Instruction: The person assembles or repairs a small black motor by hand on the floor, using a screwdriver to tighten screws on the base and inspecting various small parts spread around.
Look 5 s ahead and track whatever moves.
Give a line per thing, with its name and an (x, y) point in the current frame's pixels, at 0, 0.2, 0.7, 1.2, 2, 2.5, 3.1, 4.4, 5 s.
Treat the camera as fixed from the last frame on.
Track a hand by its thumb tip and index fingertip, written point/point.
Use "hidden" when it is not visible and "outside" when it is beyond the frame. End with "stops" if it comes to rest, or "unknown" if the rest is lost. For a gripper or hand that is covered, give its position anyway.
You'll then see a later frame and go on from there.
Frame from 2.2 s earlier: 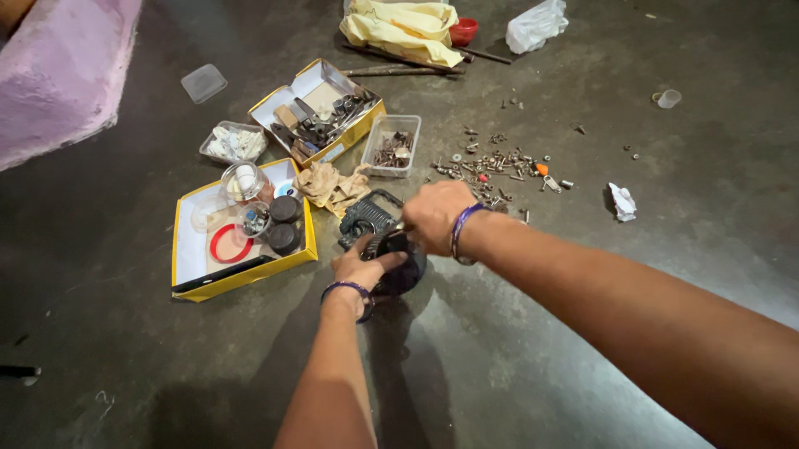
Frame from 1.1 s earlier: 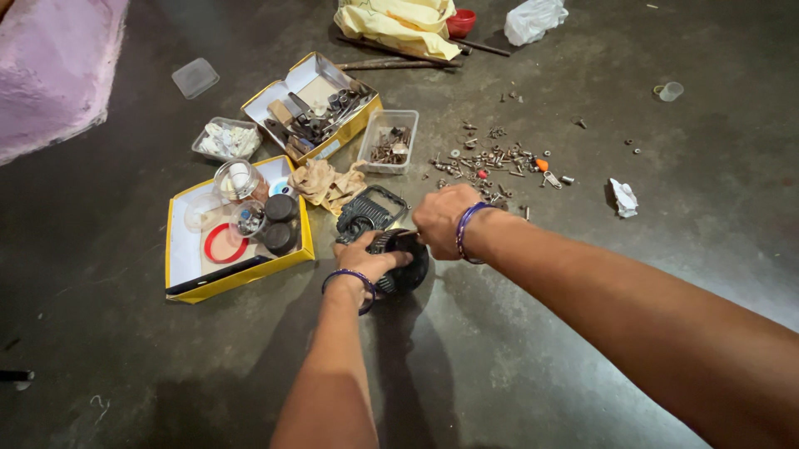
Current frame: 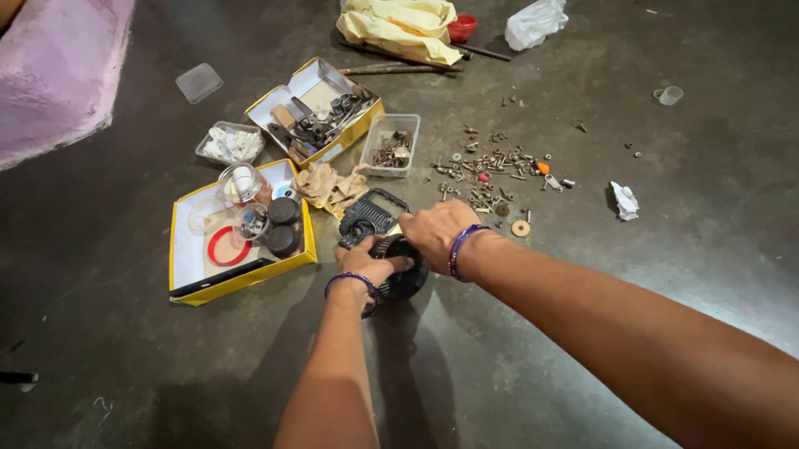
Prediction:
black motor-like lamp with round base and handle: (386, 246) (387, 246) (388, 251) (388, 255) (386, 257) (381, 261) (388, 259) (366, 230) (379, 214)
black-handled screwdriver: hidden hidden (440, 263) (454, 278) (431, 269) (472, 258) (431, 238) (473, 251) (473, 251)
left hand: (410, 265)/(384, 240) (412, 265)/(385, 236) (406, 282)/(383, 242) (407, 294)/(384, 249) (399, 302)/(389, 251) (352, 294)/(373, 255) (392, 228)/(350, 197) (367, 182)/(349, 176) (363, 192)/(331, 145)
right hand: (421, 243)/(416, 228) (416, 246)/(428, 238) (427, 261)/(447, 272) (433, 284)/(449, 293) (437, 288)/(433, 276) (456, 262)/(463, 251) (432, 250)/(431, 242) (355, 294)/(400, 260) (393, 271)/(412, 214)

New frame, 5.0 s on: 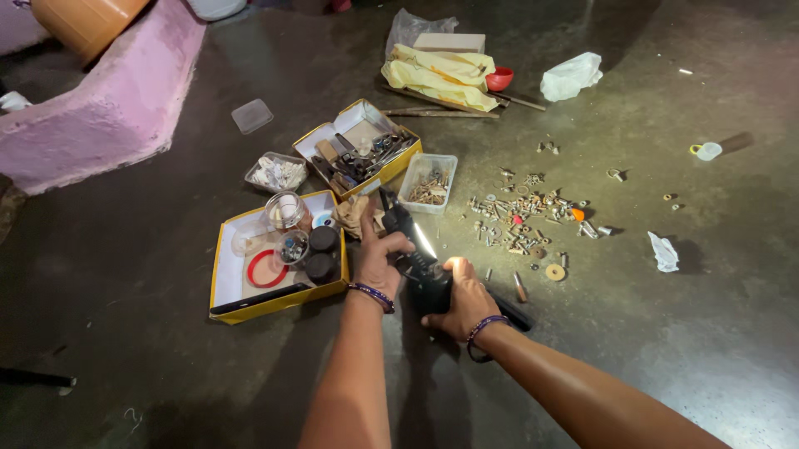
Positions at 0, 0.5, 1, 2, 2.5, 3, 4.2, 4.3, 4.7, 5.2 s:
black motor-like lamp with round base and handle: (417, 264) (413, 269) (408, 275) (408, 274) (407, 274) (408, 277) (414, 272) (416, 273) (428, 259) (444, 263)
left hand: (405, 243)/(378, 197) (400, 255)/(382, 209) (387, 261)/(360, 225) (387, 263)/(363, 227) (384, 263)/(366, 222) (379, 264)/(363, 223) (394, 254)/(376, 211) (403, 253)/(381, 209) (454, 246)/(400, 207) (409, 275)/(412, 249)
right hand: (426, 322)/(449, 267) (453, 279)/(444, 270) (460, 294)/(441, 272) (456, 302)/(442, 277) (461, 305)/(443, 275) (461, 299)/(443, 275) (446, 301)/(446, 273) (447, 300)/(447, 273) (431, 303)/(445, 247) (443, 259)/(448, 248)

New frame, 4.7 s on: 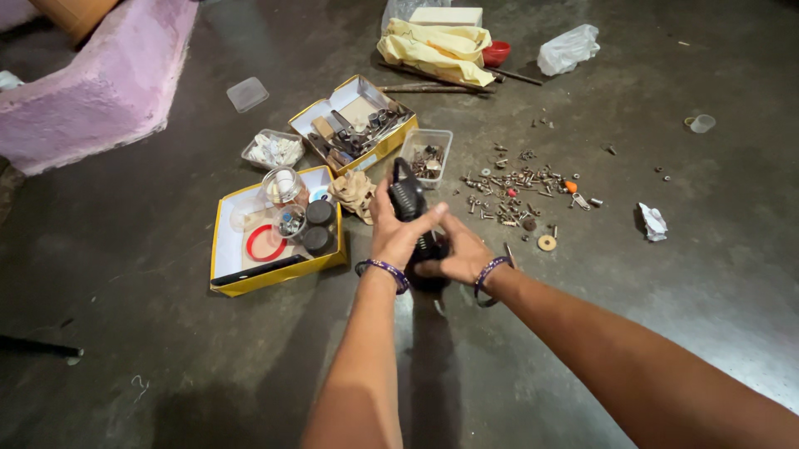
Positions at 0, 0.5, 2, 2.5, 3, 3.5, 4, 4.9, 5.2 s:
black motor-like lamp with round base and handle: (417, 224) (433, 229) (425, 234) (424, 235) (431, 235) (432, 243) (430, 245) (439, 228) (430, 231)
black-handled screwdriver: hidden hidden (475, 283) (483, 274) (498, 291) stops
left hand: (442, 210)/(387, 173) (398, 243)/(402, 217) (423, 244)/(400, 239) (421, 246)/(395, 238) (431, 241)/(403, 234) (430, 249)/(405, 238) (418, 258)/(401, 243) (420, 255)/(424, 220) (424, 249)/(425, 224)
right hand: (421, 269)/(434, 213) (432, 224)/(436, 213) (456, 260)/(455, 250) (475, 264)/(468, 254) (466, 244)/(464, 244) (456, 215)/(454, 233) (450, 212)/(450, 226) (444, 202)/(461, 186) (438, 200)/(455, 184)

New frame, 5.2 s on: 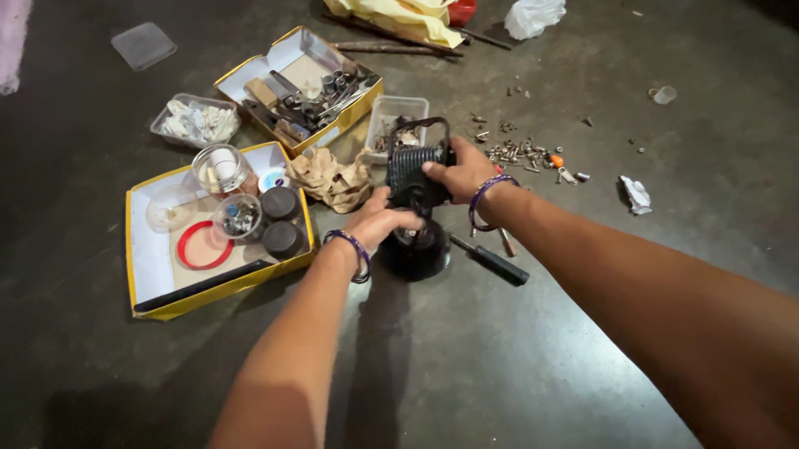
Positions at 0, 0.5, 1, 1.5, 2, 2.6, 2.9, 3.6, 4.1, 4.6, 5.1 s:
black motor-like lamp with round base and handle: (416, 203) (431, 209) (436, 227) (435, 222) (433, 224) (434, 223) (407, 213) (418, 216) (414, 201) (414, 207) (412, 208)
black-handled screwdriver: (492, 261) (492, 261) (492, 261) (492, 261) (489, 261) (485, 261) (487, 269) (496, 286) (496, 286) (500, 248) (485, 219)
left hand: (418, 225)/(406, 195) (450, 230)/(395, 182) (444, 197)/(420, 210) (414, 189)/(422, 215) (446, 287)/(447, 190) (439, 288)/(449, 197) (407, 273)/(406, 185) (420, 278)/(432, 191) (432, 251)/(400, 169) (425, 260)/(415, 176) (417, 264)/(424, 182)
right hand: (423, 166)/(437, 147) (439, 182)/(450, 179) (461, 173)/(438, 198) (454, 205)/(450, 206) (454, 201)/(450, 219) (488, 267)/(493, 254) (497, 276)/(495, 262) (490, 253)/(509, 235) (498, 252)/(516, 235) (507, 260)/(510, 241) (481, 222)/(492, 218)

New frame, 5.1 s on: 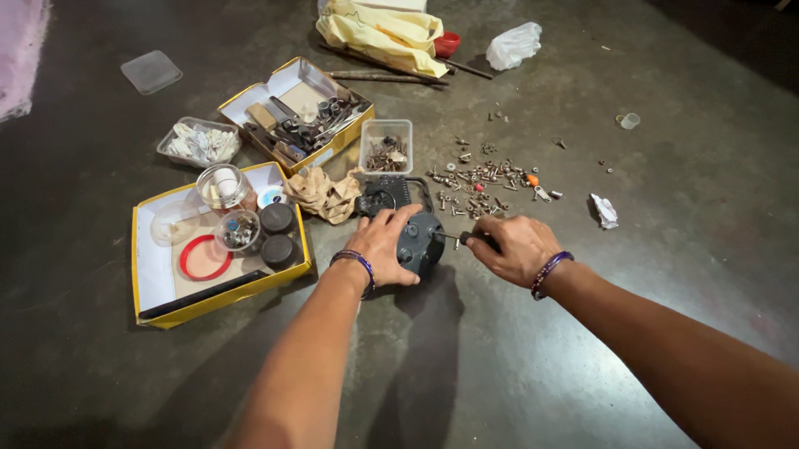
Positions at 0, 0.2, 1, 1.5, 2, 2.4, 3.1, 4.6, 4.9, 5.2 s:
black motor-like lamp with round base and handle: (407, 229) (408, 226) (417, 226) (419, 227) (423, 225) (422, 226) (430, 228) (424, 229) stops
black-handled screwdriver: (474, 239) (476, 239) (497, 269) (471, 242) (473, 237) (473, 238) (469, 241) (489, 252) (486, 251) (483, 244)
left hand: (412, 282)/(418, 206) (418, 280)/(419, 204) (431, 275)/(420, 199) (431, 274)/(415, 199) (430, 250)/(398, 216) (414, 226)/(400, 213) (450, 288)/(444, 209) (443, 272)/(417, 215) stops
right hand: (470, 242)/(481, 239) (480, 238)/(484, 249) (480, 241)/(480, 252) (448, 239)/(453, 253) (452, 233)/(457, 249) (452, 235)/(457, 249) (461, 247)/(462, 257) (482, 247)/(491, 257) (481, 246)/(489, 256) (477, 237)/(483, 248)

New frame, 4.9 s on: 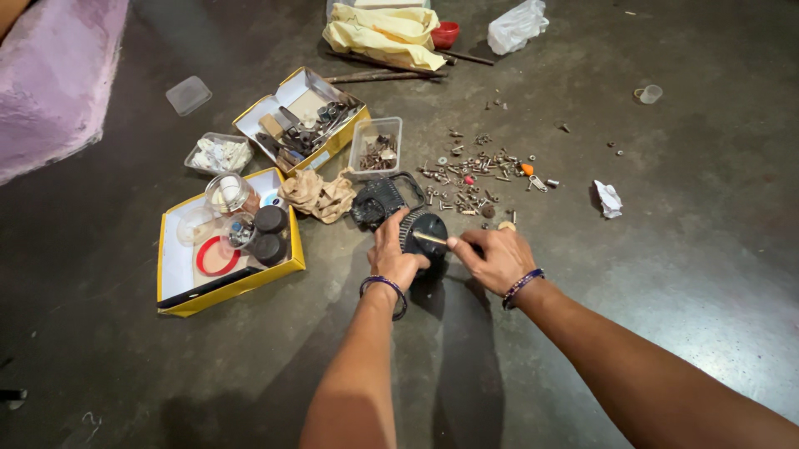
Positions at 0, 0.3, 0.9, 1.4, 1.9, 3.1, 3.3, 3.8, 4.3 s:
black motor-like lamp with round base and handle: (407, 222) (405, 223) (405, 223) (397, 221) (388, 214) (388, 213) (393, 222) (386, 214) (386, 215)
black-handled screwdriver: (459, 246) (455, 239) (452, 239) hidden hidden hidden (418, 229) hidden hidden
right hand: (451, 241)/(465, 250) (445, 233)/(458, 242) (442, 236)/(462, 245) (435, 242)/(440, 240) (422, 241)/(419, 236) (427, 239)/(425, 235) (435, 241)/(424, 239) (420, 247)/(418, 241) (429, 241)/(430, 236)

